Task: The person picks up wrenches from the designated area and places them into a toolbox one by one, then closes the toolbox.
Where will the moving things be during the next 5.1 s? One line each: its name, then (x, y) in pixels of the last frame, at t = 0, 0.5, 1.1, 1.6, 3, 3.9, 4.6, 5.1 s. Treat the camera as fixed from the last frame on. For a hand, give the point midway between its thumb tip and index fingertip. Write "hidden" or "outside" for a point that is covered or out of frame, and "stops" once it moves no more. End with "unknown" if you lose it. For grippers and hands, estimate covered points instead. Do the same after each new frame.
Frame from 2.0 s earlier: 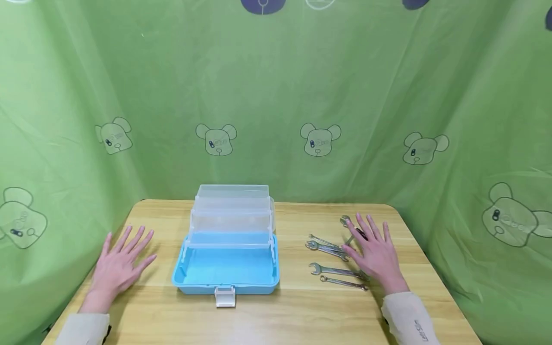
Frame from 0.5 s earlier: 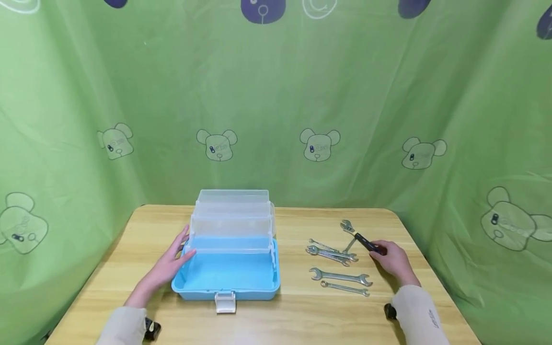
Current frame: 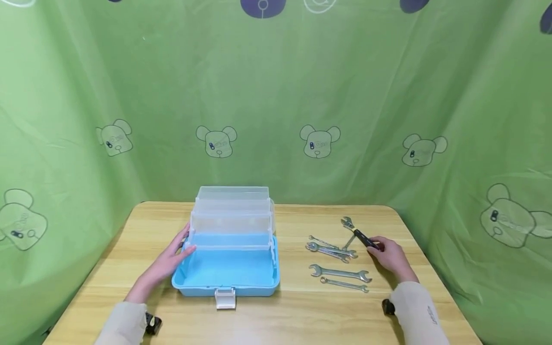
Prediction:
adjustable wrench with black handle: (361, 235) (361, 232) (359, 227) (350, 216) (311, 216) (284, 223) (264, 228) (253, 229)
right hand: (382, 242) (382, 239) (384, 228) (376, 219) (342, 219) (316, 223) (294, 226) (282, 227)

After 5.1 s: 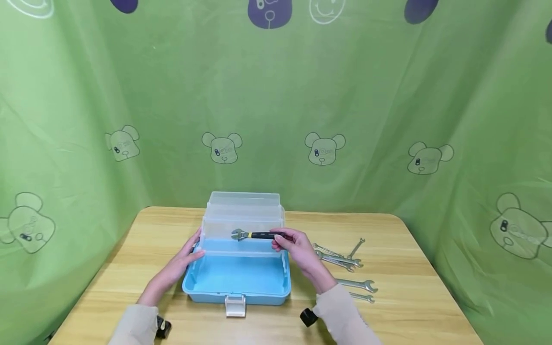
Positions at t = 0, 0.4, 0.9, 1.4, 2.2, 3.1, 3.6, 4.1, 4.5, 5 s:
adjustable wrench with black handle: (257, 235) (251, 236) (249, 235) (245, 234) (240, 232) stops
right hand: (286, 233) (280, 234) (276, 232) (271, 233) (265, 233) (265, 234) (265, 236) (266, 237) (268, 235) (324, 230)

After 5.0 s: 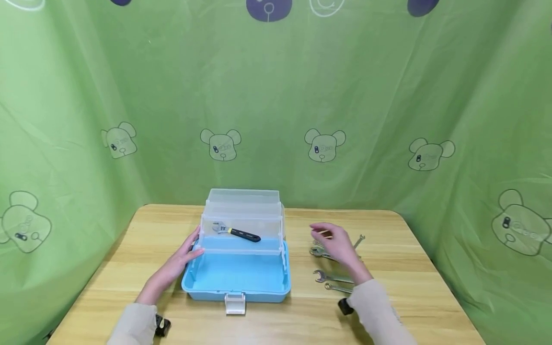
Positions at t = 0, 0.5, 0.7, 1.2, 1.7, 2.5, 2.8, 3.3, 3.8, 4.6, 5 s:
medium silver open-end wrench: (324, 253) (324, 253) (324, 253) (324, 253) (338, 254) (340, 255) (340, 252) (339, 246) (330, 233) (301, 231) (285, 233)
right hand: (324, 228) (369, 246) (372, 253) (366, 257) (367, 258) (369, 262) (368, 256) (366, 244) (362, 237) (331, 234) (313, 233)

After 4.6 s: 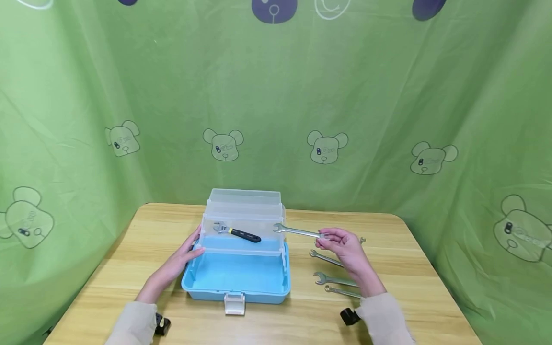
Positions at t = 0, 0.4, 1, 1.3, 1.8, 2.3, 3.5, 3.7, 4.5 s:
medium silver open-end wrench: (302, 232) (286, 234) (271, 230) (260, 230) (253, 228) (250, 228) stops
right hand: (331, 236) (314, 235) (296, 231) (286, 231) (281, 230) (277, 231) (282, 233) (284, 232) (350, 250)

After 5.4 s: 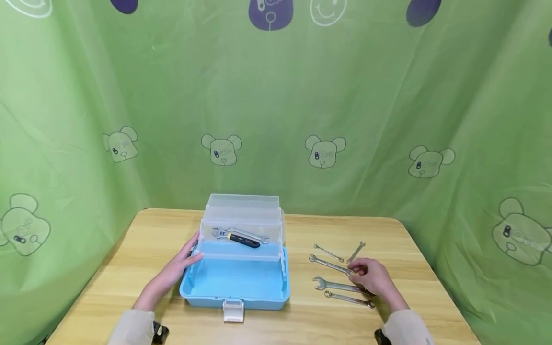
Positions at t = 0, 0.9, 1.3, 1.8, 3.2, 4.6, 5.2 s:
slim silver open-end wrench: (330, 265) (330, 265) (330, 263) (332, 261) (289, 240) (244, 246) (231, 243)
right hand: (361, 271) (358, 272) (357, 268) (357, 256) (321, 239) (269, 245) (258, 246)

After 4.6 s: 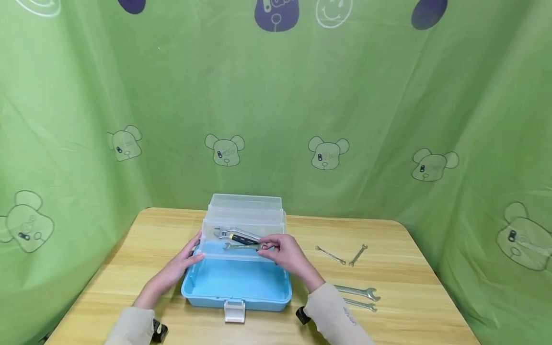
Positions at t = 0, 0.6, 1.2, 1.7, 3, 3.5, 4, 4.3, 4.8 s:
slim silver open-end wrench: (246, 246) (233, 244) (231, 244) stops
right hand: (271, 246) (260, 247) (261, 247) (261, 247) (370, 274) (379, 287) (380, 291) stops

